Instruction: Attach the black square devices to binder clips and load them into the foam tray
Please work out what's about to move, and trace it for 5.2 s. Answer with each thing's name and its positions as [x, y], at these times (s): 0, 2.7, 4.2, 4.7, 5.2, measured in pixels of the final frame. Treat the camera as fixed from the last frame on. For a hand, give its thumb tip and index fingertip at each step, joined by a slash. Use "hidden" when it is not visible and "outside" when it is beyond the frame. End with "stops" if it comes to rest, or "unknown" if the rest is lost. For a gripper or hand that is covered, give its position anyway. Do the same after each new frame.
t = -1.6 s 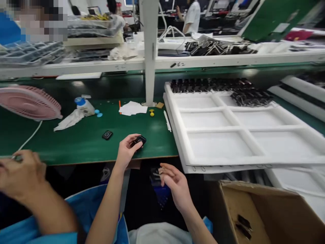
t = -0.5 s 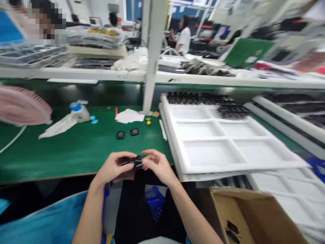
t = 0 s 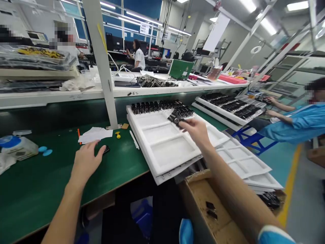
black square device: [106, 150] [109, 161] hidden hidden [115, 171]
black binder clip: hidden hidden [209, 199] [212, 212] [163, 214]
left hand: [104, 145]/[100, 140] [111, 160]/[110, 157] unknown

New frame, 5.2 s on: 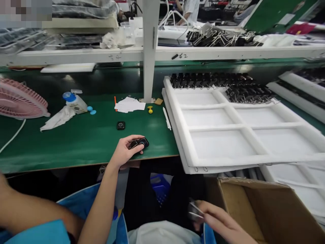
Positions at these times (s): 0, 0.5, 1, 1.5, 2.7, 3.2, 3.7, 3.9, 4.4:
black square device: [143, 143] [130, 148] [135, 152] [134, 160] [247, 88] hidden hidden hidden hidden
black square device: [121, 125] [121, 125] [121, 125] [121, 125] hidden hidden [132, 137] [133, 138] [125, 135]
black binder clip: [135, 144] [122, 149] [127, 152] [127, 159] hidden hidden hidden hidden hidden
black binder clip: [194, 211] [138, 149] [136, 153] [137, 163] hidden hidden hidden hidden hidden
black binder clip: hidden hidden hidden hidden hidden hidden [278, 219] [203, 209] [140, 136]
left hand: [144, 144]/[144, 138] [131, 147]/[133, 142] [134, 153]/[137, 147] [132, 153]/[137, 145] unknown
right hand: [193, 210]/[189, 217] [147, 142]/[144, 145] [146, 148]/[141, 147] [140, 159]/[138, 154] [239, 87]/[247, 87] [241, 222]/[247, 223] [287, 215]/[281, 218] [217, 218]/[211, 213] [146, 127]/[142, 135]

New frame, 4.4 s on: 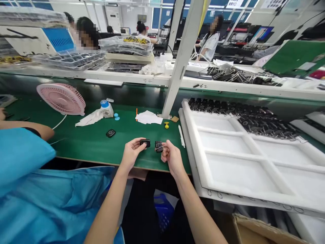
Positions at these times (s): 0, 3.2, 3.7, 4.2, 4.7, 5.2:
black square device: [145, 143] [130, 153] [140, 156] [145, 158] [142, 161] [149, 172]
black binder clip: [159, 146] [131, 164] [140, 166] [143, 168] [137, 166] [141, 171]
black binder clip: hidden hidden hidden hidden [159, 165] [155, 173]
left hand: [148, 143]/[146, 140] [132, 145]/[138, 138] [138, 149]/[142, 139] [145, 154]/[145, 142] [146, 158]/[145, 153] [149, 173]/[151, 168]

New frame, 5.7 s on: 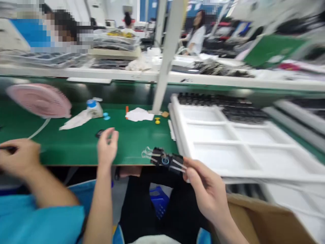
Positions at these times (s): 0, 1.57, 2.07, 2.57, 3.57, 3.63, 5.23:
black square device: [101, 134] hidden hidden [152, 142] [136, 142] [137, 143] hidden
black binder clip: hidden hidden hidden [269, 227] [146, 146] [147, 146] hidden
right hand: [189, 167]/[182, 160] outside outside [275, 241]/[265, 238] [150, 146]/[147, 150] [151, 146]/[147, 148] outside

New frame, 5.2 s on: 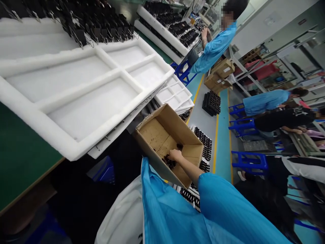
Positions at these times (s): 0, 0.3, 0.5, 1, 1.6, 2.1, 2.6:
black binder clip: hidden [164, 148] [166, 143] outside outside outside outside
right hand: [167, 157]/[169, 156] [166, 148]/[168, 152] [165, 142]/[166, 148] outside/[6, 218] outside outside unknown

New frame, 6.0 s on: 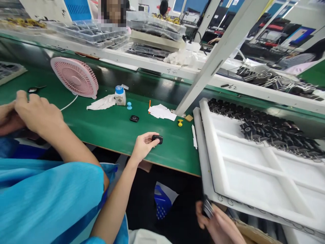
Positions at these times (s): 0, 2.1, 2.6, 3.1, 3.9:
black square device: [157, 140] hidden hidden [162, 144] [161, 150]
black binder clip: hidden hidden hidden [200, 212] [172, 155]

